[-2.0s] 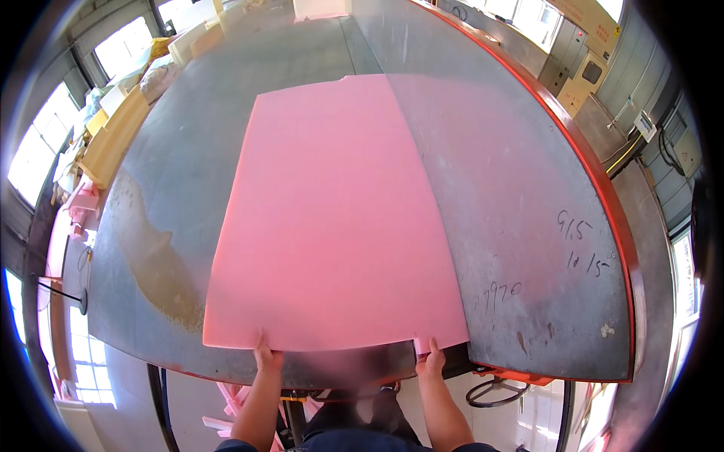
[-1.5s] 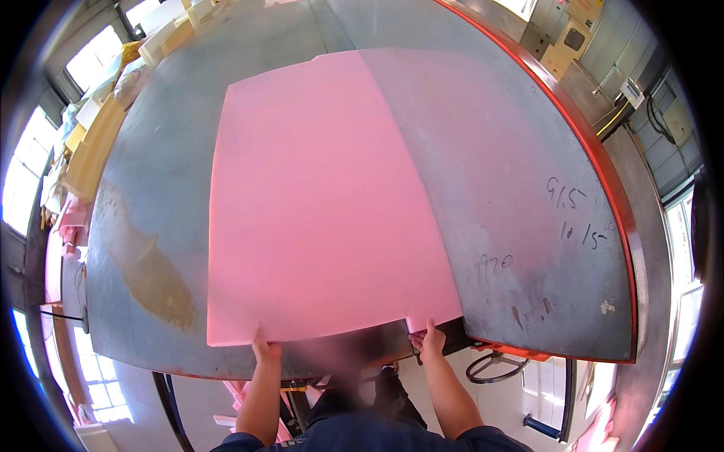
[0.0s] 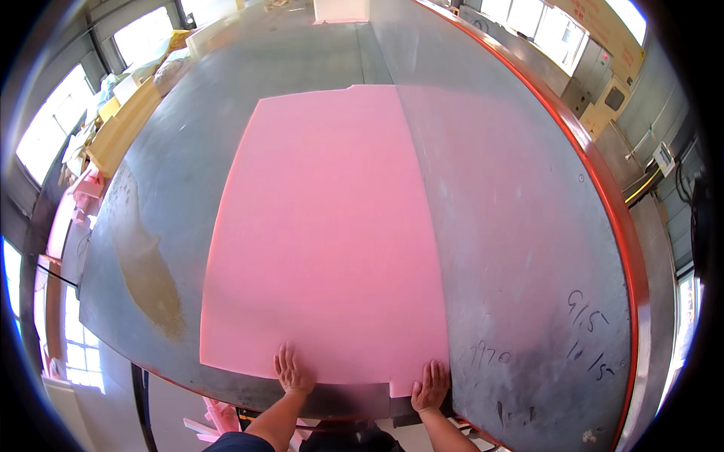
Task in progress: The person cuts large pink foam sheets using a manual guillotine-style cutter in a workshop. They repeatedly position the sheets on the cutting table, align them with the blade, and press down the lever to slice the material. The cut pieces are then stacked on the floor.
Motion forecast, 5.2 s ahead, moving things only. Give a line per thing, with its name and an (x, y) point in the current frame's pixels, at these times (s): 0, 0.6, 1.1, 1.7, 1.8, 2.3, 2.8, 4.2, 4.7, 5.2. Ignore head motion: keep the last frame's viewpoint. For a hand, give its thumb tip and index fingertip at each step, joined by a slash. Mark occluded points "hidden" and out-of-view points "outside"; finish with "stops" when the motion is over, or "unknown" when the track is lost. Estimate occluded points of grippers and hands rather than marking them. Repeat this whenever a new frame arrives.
notched pink foam sheet: (328, 235) (323, 235) (321, 238) (321, 240) (321, 240) (321, 241) (320, 241) (334, 240) (323, 240) (211, 319)
left hand: (310, 365)/(296, 347) (308, 363)/(295, 345) (309, 362)/(294, 344) (309, 361)/(294, 342) (309, 361)/(294, 342) (309, 360)/(295, 341) (309, 359)/(295, 340) (314, 364)/(300, 343) (312, 352)/(310, 356) (116, 368)/(115, 361)
right hand: (417, 383)/(428, 366) (417, 381)/(429, 364) (417, 380)/(429, 364) (418, 379)/(429, 363) (418, 379)/(429, 363) (418, 379)/(429, 362) (419, 378)/(430, 360) (424, 381)/(436, 366) (423, 374)/(442, 357) (268, 394)/(266, 394)

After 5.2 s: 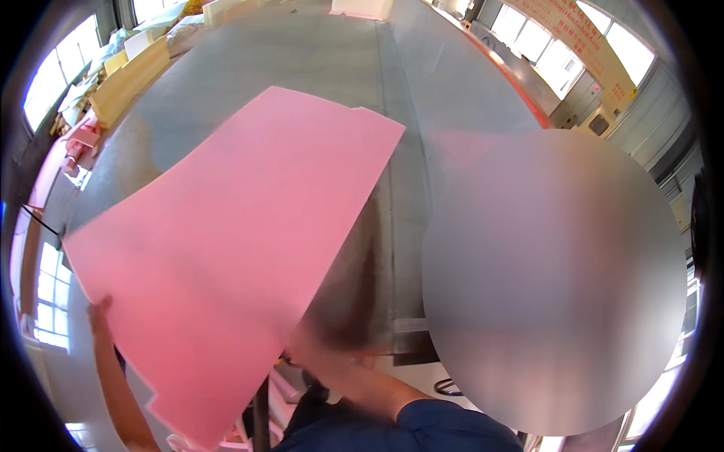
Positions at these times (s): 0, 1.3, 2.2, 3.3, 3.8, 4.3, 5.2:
notched pink foam sheet: (232, 243) (269, 228) (223, 263) hidden hidden hidden hidden
small pink foam offcut: hidden (379, 169) (118, 370) hidden hidden hidden hidden
left hand: (112, 293)/(112, 288) (261, 280)/(254, 271) (273, 273)/(266, 261) unknown
right hand: (276, 325)/(272, 327) (387, 168)/(390, 169) (189, 299)/(178, 271) (191, 360)/(186, 367) outside unknown

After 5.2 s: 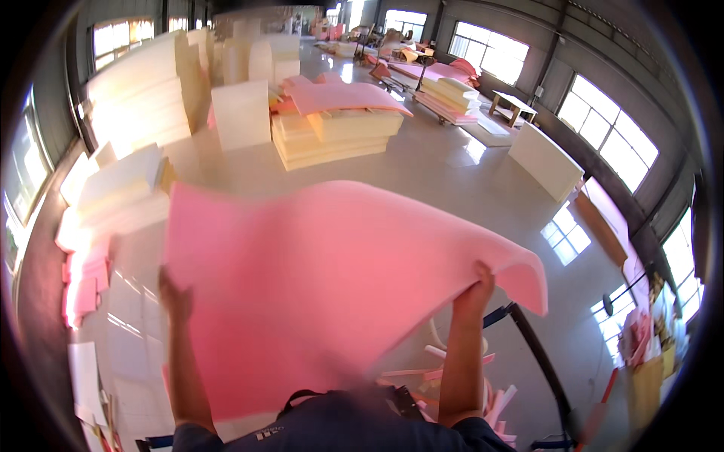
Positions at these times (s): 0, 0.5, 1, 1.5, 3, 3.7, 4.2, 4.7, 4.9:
notched pink foam sheet: (328, 282) (484, 156) (463, 129) (419, 108) (347, 78) (345, 84) (344, 87) (312, 98) (312, 98)
left hand: (192, 290)/(170, 271) (371, 232)/(359, 221) (383, 144)/(371, 134) (364, 92)/(357, 80) (333, 78)/(328, 69) (321, 106)/(318, 110) (328, 118)/(327, 122) (360, 126)/(354, 131) (381, 108)/(377, 114)
right hand: (476, 264)/(477, 249) (501, 165)/(512, 157) (520, 123)/(530, 120) (490, 108)/(492, 108) (370, 78)/(374, 76) (387, 104)/(387, 107) (389, 115)/(389, 116) (385, 102)/(384, 104) (354, 93)/(352, 93)

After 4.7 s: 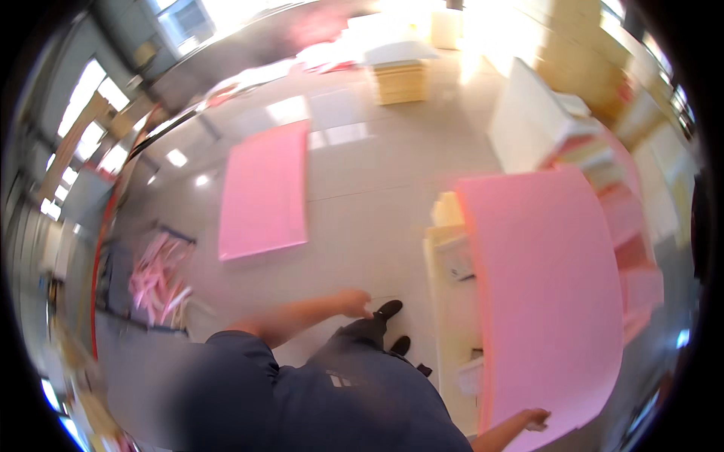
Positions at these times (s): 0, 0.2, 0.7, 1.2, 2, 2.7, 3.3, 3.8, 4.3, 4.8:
rectangular pink foam sheet: (266, 190) (266, 190) (266, 190) (266, 190) (266, 190) (266, 190) (266, 190) (262, 208) (233, 185) (196, 109)
left hand: (368, 320)/(365, 306) (336, 365)/(343, 354) (241, 380)/(243, 370) (195, 333)/(195, 331) (163, 337)/(162, 340) (140, 336)/(140, 339) (145, 293)/(145, 294) (180, 343)/(182, 344) (169, 289)/(170, 295) (144, 239)/(142, 242)
right hand: (542, 410)/(542, 409) (544, 326)/(550, 323) (254, 350)/(254, 346) (190, 308)/(194, 309) (131, 277)/(142, 278) (124, 278)/(132, 280) (175, 254)/(180, 258) (271, 260)/(272, 264) (226, 192)/(230, 193) (127, 106)/(130, 101)

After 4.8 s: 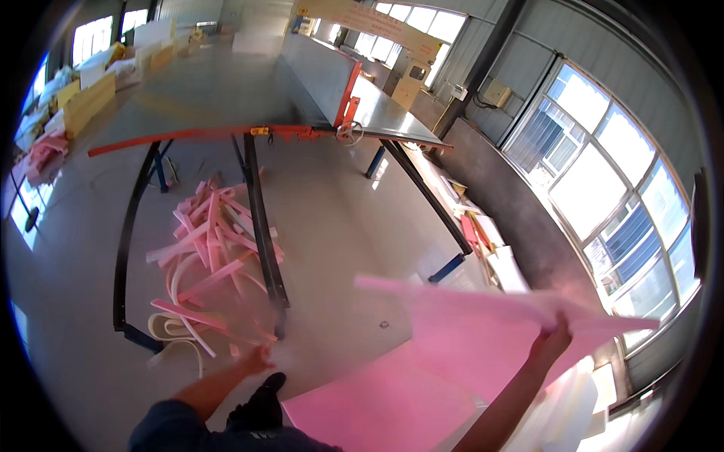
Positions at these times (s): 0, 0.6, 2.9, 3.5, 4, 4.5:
rectangular pink foam sheet: (498, 333) (433, 95) (222, 53) (263, 77) (255, 96) (252, 76)
left hand: (270, 363)/(263, 347) (328, 135)/(332, 128) unknown
right hand: (557, 309)/(562, 302) (578, 54)/(571, 45) (323, 15)/(316, 13) (297, 88)/(295, 90) (285, 106)/(282, 107) (288, 103)/(287, 103)

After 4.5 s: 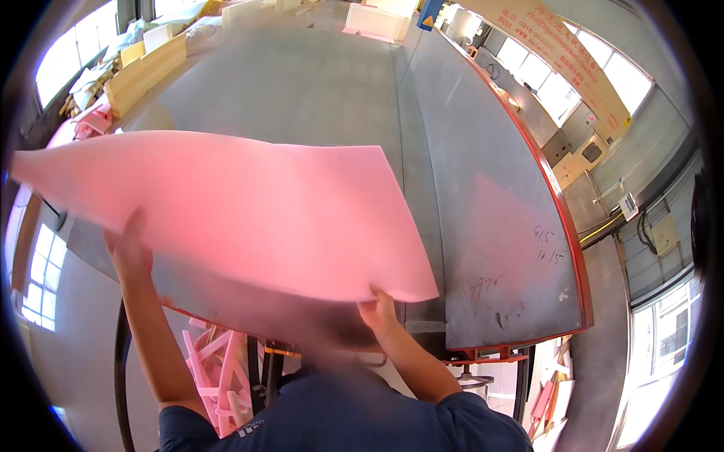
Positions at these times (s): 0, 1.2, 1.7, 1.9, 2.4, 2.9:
rectangular pink foam sheet: (255, 215) (326, 231) (554, 343) stops
metal guide fence with orange edge and blue back: (492, 192) (492, 192) (492, 192) (492, 192) (516, 227) (502, 210)
metal handwheel: (472, 384) (472, 384) (472, 384) (472, 384) (474, 382) (457, 379)
left hand: (134, 210)/(119, 192) (295, 200)/(285, 192) (591, 291)/(583, 271) (595, 292)/(582, 268) (594, 291)/(587, 275) (613, 267)/(605, 260)
right hand: (370, 284)/(369, 277) (503, 356)/(502, 358) (449, 332)/(450, 332) (468, 337)/(476, 326) (461, 390)/(454, 392) (448, 386)/(447, 387)

